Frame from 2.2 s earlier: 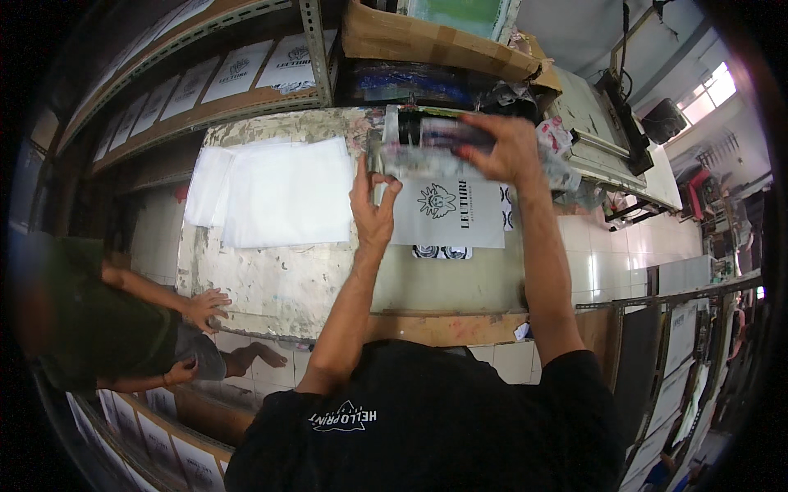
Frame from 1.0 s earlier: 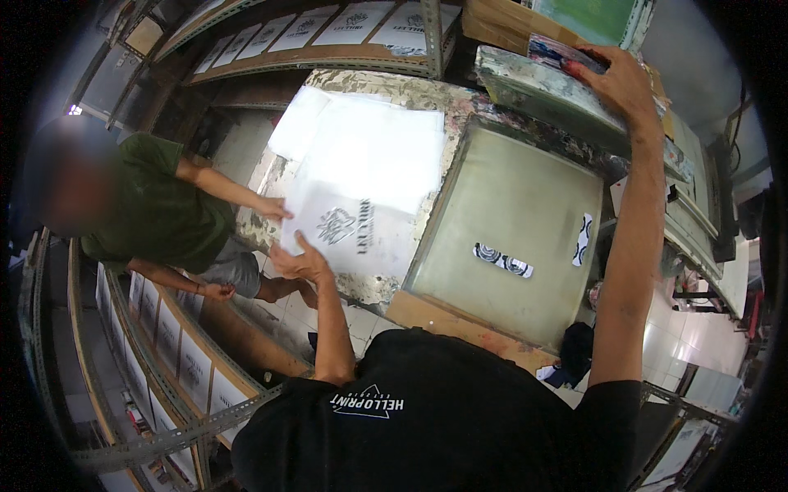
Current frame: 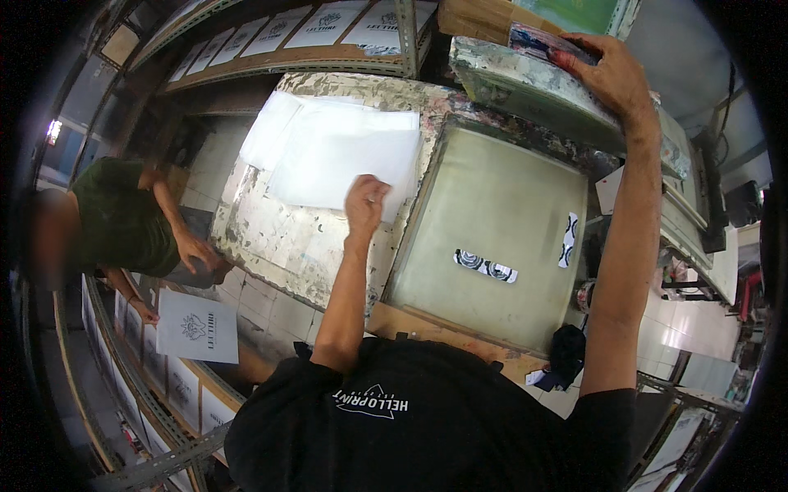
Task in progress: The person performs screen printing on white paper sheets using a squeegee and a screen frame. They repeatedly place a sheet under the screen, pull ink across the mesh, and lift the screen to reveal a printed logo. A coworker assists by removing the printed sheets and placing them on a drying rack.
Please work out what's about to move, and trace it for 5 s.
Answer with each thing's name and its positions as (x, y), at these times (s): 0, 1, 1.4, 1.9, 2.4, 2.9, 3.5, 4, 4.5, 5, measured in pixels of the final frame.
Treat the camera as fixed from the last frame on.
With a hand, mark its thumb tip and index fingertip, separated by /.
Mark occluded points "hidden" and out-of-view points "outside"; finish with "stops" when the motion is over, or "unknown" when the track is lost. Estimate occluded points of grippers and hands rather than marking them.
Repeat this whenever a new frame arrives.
ink-stained screen printing frame: (564, 98) (565, 107) (563, 114) (508, 193) (502, 200) (505, 198) (521, 181) (558, 107) (549, 102) (547, 98)
ink-stained squeegee: (561, 52) (556, 60) (553, 64) (504, 238) (517, 184) (527, 158) (524, 209) (566, 78) stops
white paper sheet with logo: (347, 160) (502, 212) (504, 212) hidden hidden hidden hidden (509, 209) (367, 199) (201, 292)
left hand: (388, 192)/(387, 189) (516, 261)/(526, 242) (521, 255)/(527, 224) (444, 270)/(423, 227) (437, 281)/(422, 244) (441, 279)/(423, 240) (454, 224)/(420, 187) (440, 220)/(432, 218) (295, 230)/(294, 230) (386, 210)/(378, 202)
right hand: (551, 58)/(564, 37) (546, 54)/(561, 41) (547, 73)/(561, 54) (499, 241)/(497, 217) (512, 196)/(512, 163) (523, 164)/(516, 144) (518, 235)/(528, 192) (557, 95)/(569, 61) stops

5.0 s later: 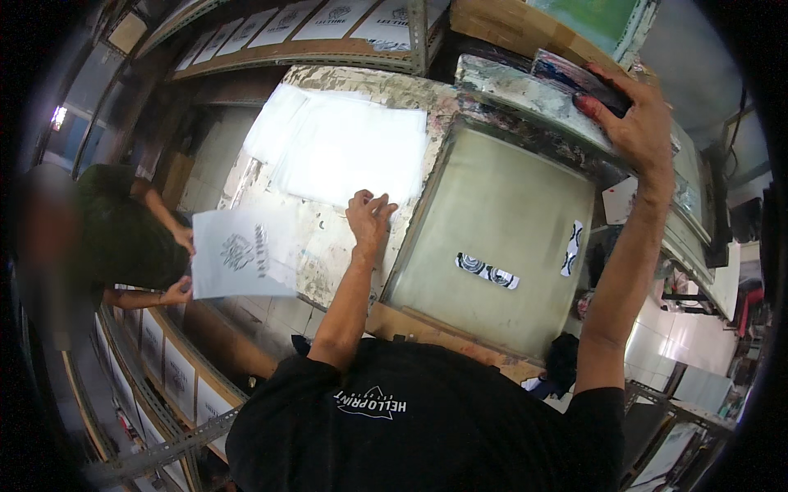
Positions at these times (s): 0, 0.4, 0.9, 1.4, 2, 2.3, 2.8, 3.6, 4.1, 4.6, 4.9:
ink-stained screen printing frame: (564, 106) (563, 110) (560, 107) (582, 118) (581, 120) (555, 162) (517, 202) (510, 207) (520, 194) (575, 125) (575, 111)
ink-stained squeegee: (587, 82) (586, 83) (587, 84) (586, 81) (588, 84) (567, 135) (505, 257) (536, 151) (518, 252) (583, 95) (587, 82)
white paper sheet with logo: (352, 153) (354, 151) (409, 187) (503, 209) (505, 219) (512, 222) hidden hidden hidden (515, 216) (515, 215)
left hand: (391, 207)/(384, 199) (388, 202)/(384, 198) (442, 220)/(439, 200) (515, 251)/(525, 231) (515, 268)/(525, 249) (494, 226)/(472, 173) (441, 277)/(426, 235) (442, 281)/(426, 241) (448, 264)/(422, 227) (446, 229)/(429, 213) (433, 215)/(430, 218)
right hand: (578, 101)/(592, 68) (578, 101)/(590, 67) (579, 102)/(593, 68) (577, 93)/(597, 69) (576, 98)/(596, 70) (556, 159)/(573, 121) (497, 261)/(494, 232) (530, 157)/(525, 133) (513, 257)/(511, 228) (576, 115)/(589, 77) (582, 99)/(589, 64)

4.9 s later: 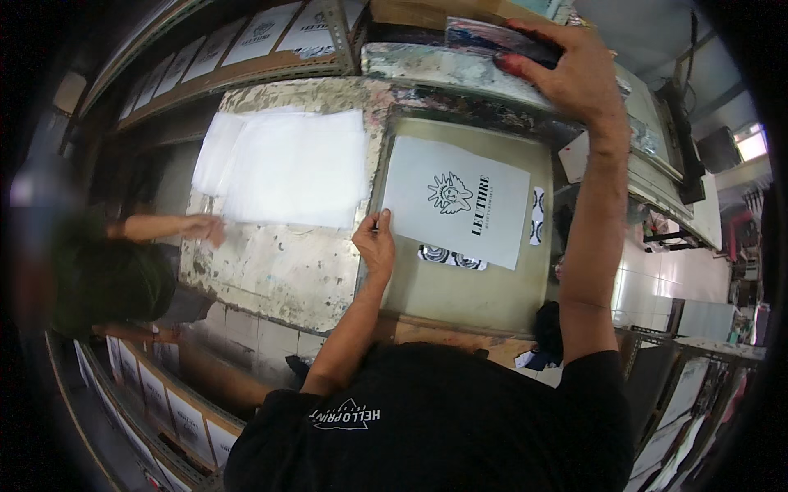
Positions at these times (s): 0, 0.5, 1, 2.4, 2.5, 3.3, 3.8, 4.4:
ink-stained screen printing frame: (502, 76) (476, 79) (481, 73) (472, 77) (473, 78) (473, 74) (502, 87) (501, 85)
white paper sheet with logo: (457, 200) (305, 233) (131, 320) (131, 320) (131, 320) (131, 320) hidden hidden
white paper sheet with logo: hidden hidden hidden (293, 169) (294, 169) (348, 188) (460, 190) (459, 200)
left hand: (384, 213)/(383, 216) (248, 248)/(236, 250) (349, 185)/(336, 178) (346, 198)/(336, 193) (346, 205)/(335, 199) (388, 217)/(384, 206) (470, 226)/(476, 203) (473, 244)/(478, 220)

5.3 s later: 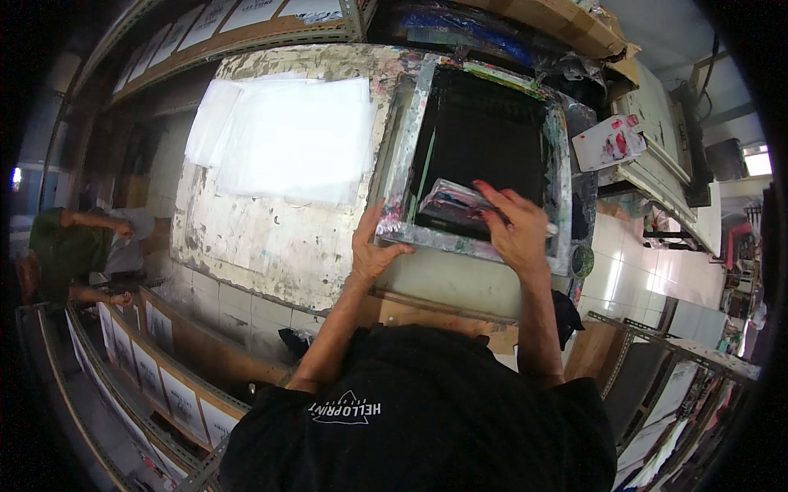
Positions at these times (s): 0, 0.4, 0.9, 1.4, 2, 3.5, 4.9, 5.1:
ink-stained screen printing frame: (483, 160) (476, 162) (473, 163) (482, 155) (535, 70) (514, 54) (535, 72) (513, 125)
ink-stained squeegee: (480, 208) (480, 186) (496, 103) (487, 218) (546, 37) (546, 26) (547, 38) (527, 103)
white paper sheet with logo: hidden hidden hidden hidden (474, 178) (204, 198) hidden hidden
white paper sheet with logo: hidden hidden hidden hidden hidden (295, 138) (474, 179) (473, 198)
left hand: (414, 251)/(384, 202) (408, 256)/(386, 220) (413, 256)/(388, 218) (417, 241)/(383, 206) (411, 204)/(400, 194) (345, 177)/(341, 174) (489, 213)/(491, 178) (465, 193)/(412, 131)
right hand: (479, 215)/(479, 186) (476, 200)/(472, 163) (496, 109)/(488, 86) (489, 223)/(482, 193) (540, 56)/(554, 22) (543, 44)/(557, 13) (542, 58)/(556, 23) (529, 124)/(541, 82)

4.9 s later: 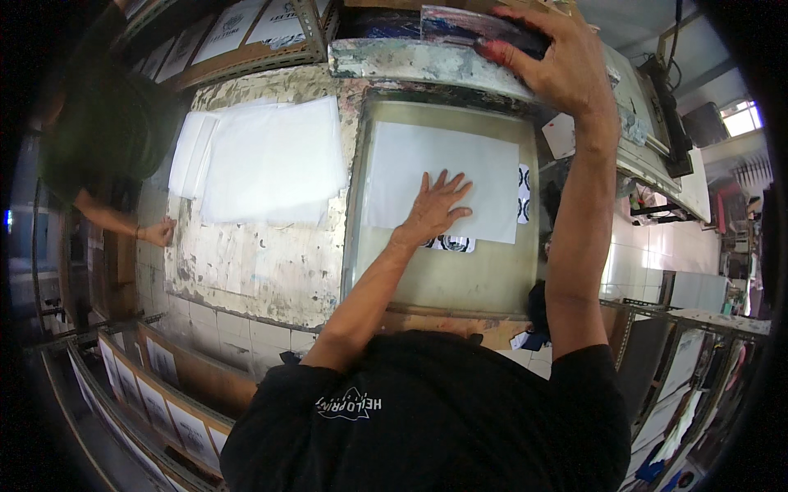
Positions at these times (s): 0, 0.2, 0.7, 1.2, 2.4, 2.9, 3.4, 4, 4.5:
ink-stained screen printing frame: (483, 68) (469, 122) (447, 160) (446, 169) (474, 91) (480, 56) (464, 59) stops
ink-stained squeegee: (490, 32) (480, 99) (447, 221) (463, 117) (486, 67) (489, 23) (486, 28) (487, 25) (492, 25)
white paper sheet with logo: (443, 181) (434, 197) (434, 197) (434, 197) (434, 197) (421, 178) (257, 228) (179, 246) (179, 246)
left hand: (466, 212)/(463, 179) (436, 196)/(378, 143) (398, 261)/(367, 227) (398, 267)/(371, 233) (382, 200)/(354, 187) (345, 200)/(344, 202) (206, 264)/(199, 270) (321, 198)/(314, 195) (302, 177)/(299, 178)
right hand: (487, 53)/(498, 16) (484, 119)/(491, 76) (444, 231)/(436, 200) (461, 132)/(455, 99) (480, 97)/(489, 43) (484, 41)/(493, 2) (488, 46)/(495, 7) stops

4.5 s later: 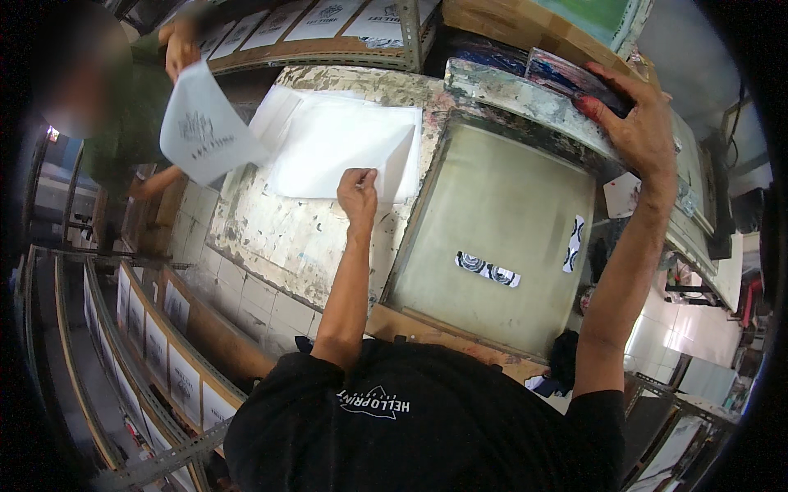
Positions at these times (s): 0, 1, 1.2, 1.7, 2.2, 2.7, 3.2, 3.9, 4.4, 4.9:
ink-stained screen printing frame: (554, 106) (569, 120) (570, 120) (569, 121) (523, 191) (512, 198) (507, 200) (528, 186) (568, 109) (559, 107)
ink-stained squeegee: (584, 81) (577, 84) (577, 83) (575, 84) (518, 229) (513, 217) (532, 141) (531, 224) (583, 83) (584, 84)
white paper sheet with logo: (342, 150) (479, 192) (496, 204) (503, 216) hidden hidden hidden hidden (509, 214) (373, 192)
left hand: (374, 175)/(370, 176) (515, 241)/(524, 219) (535, 258)/(543, 235) (538, 279)/(547, 256) (456, 257)/(422, 201) (439, 281)/(423, 242) (443, 282)/(424, 242) (457, 233)/(425, 197) (443, 228)/(433, 225) (299, 220)/(299, 222)
right hand: (577, 103)/(590, 68) (574, 101)/(589, 67) (572, 100)/(593, 71) (573, 103)/(589, 73) (521, 241)/(527, 212) (507, 231)/(509, 195) (531, 148)/(525, 124) (526, 247)/(536, 208) (583, 96)/(595, 67) (585, 96)/(595, 70)

